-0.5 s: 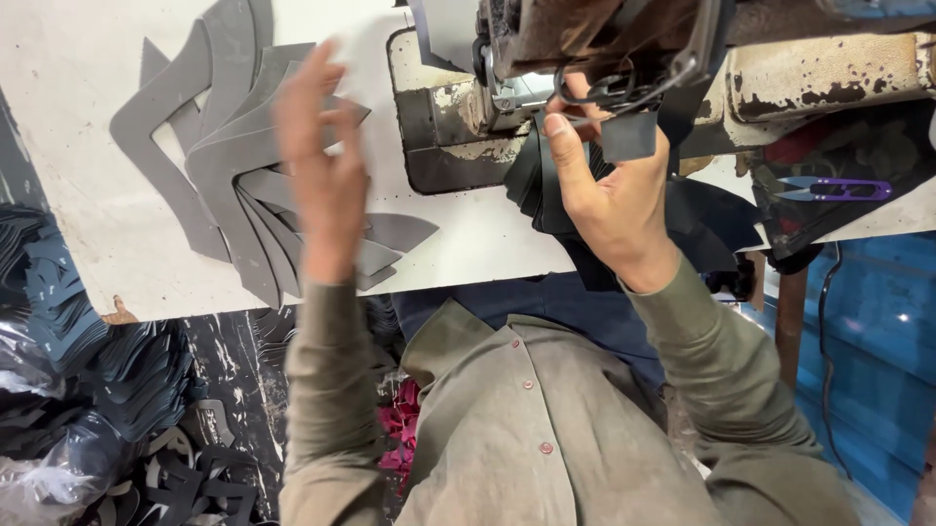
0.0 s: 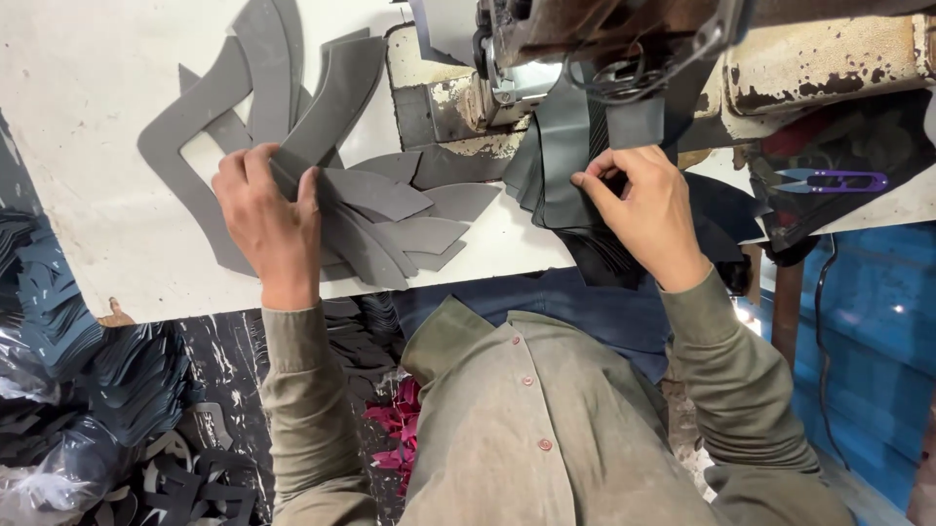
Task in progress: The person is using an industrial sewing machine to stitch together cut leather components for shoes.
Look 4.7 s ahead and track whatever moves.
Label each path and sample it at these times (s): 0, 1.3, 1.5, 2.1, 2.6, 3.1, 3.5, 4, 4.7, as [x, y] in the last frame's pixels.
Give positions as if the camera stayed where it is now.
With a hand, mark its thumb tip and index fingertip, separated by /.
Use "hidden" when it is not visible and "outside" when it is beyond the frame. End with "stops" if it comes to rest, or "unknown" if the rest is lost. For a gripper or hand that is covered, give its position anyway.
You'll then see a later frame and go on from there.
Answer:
grey V-shaped leather piece: [290, 168] [493, 240] [487, 242] [470, 246] [458, 233] [465, 222] [470, 211] [486, 201] [493, 194]
dark leather piece: [570, 183] hidden hidden hidden hidden hidden [436, 147] [435, 108] [438, 95]
left hand: [314, 173]/[272, 148] [468, 238]/[465, 193] [459, 259]/[480, 230] [477, 174]/[481, 116] [466, 132]/[464, 96] [482, 140]/[466, 76] [481, 129]/[460, 78] [486, 155]/[457, 98] [490, 157]/[465, 100]
right hand: [576, 181]/[597, 173] [521, 289]/[517, 274] [515, 290]/[514, 276] [493, 295]/[484, 285] [468, 279]/[462, 273] [487, 264]/[479, 254] [514, 228]/[504, 218] [659, 103]/[670, 88] [733, 13]/[729, 11]

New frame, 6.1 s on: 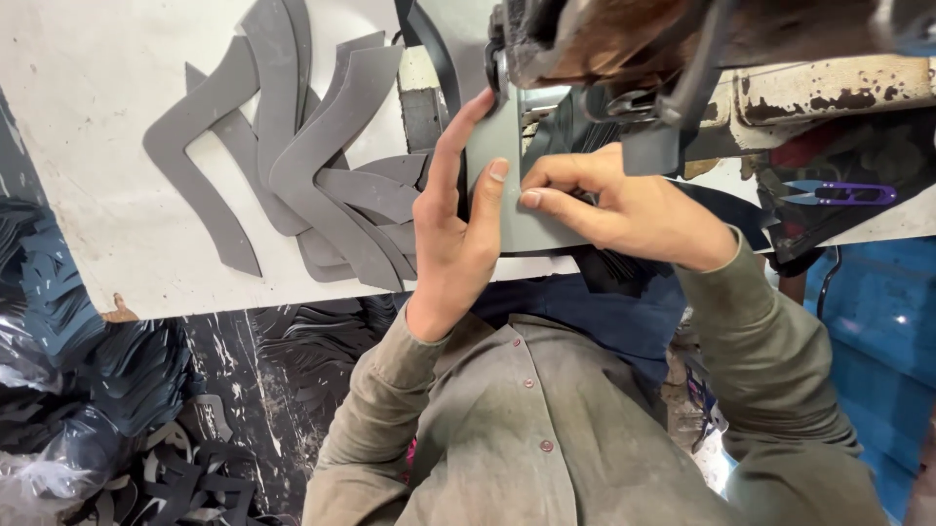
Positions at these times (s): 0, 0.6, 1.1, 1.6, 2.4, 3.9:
grey V-shaped leather piece: [509, 202] [506, 174] [506, 166] [496, 156] [508, 128] [470, 16]
dark leather piece: [450, 91] [455, 155] [449, 119] [447, 118] hidden hidden
left hand: [498, 166]/[477, 108] [493, 146]/[470, 92] [512, 193]/[484, 135] [504, 187]/[476, 133] [485, 116]/[475, 76] [435, 48]/[455, 36]
right hand: [528, 201]/[537, 200] [523, 164]/[527, 156] [548, 165]/[539, 152] [562, 154]/[562, 146] [537, 178]/[528, 172] [590, 245]/[683, 141]

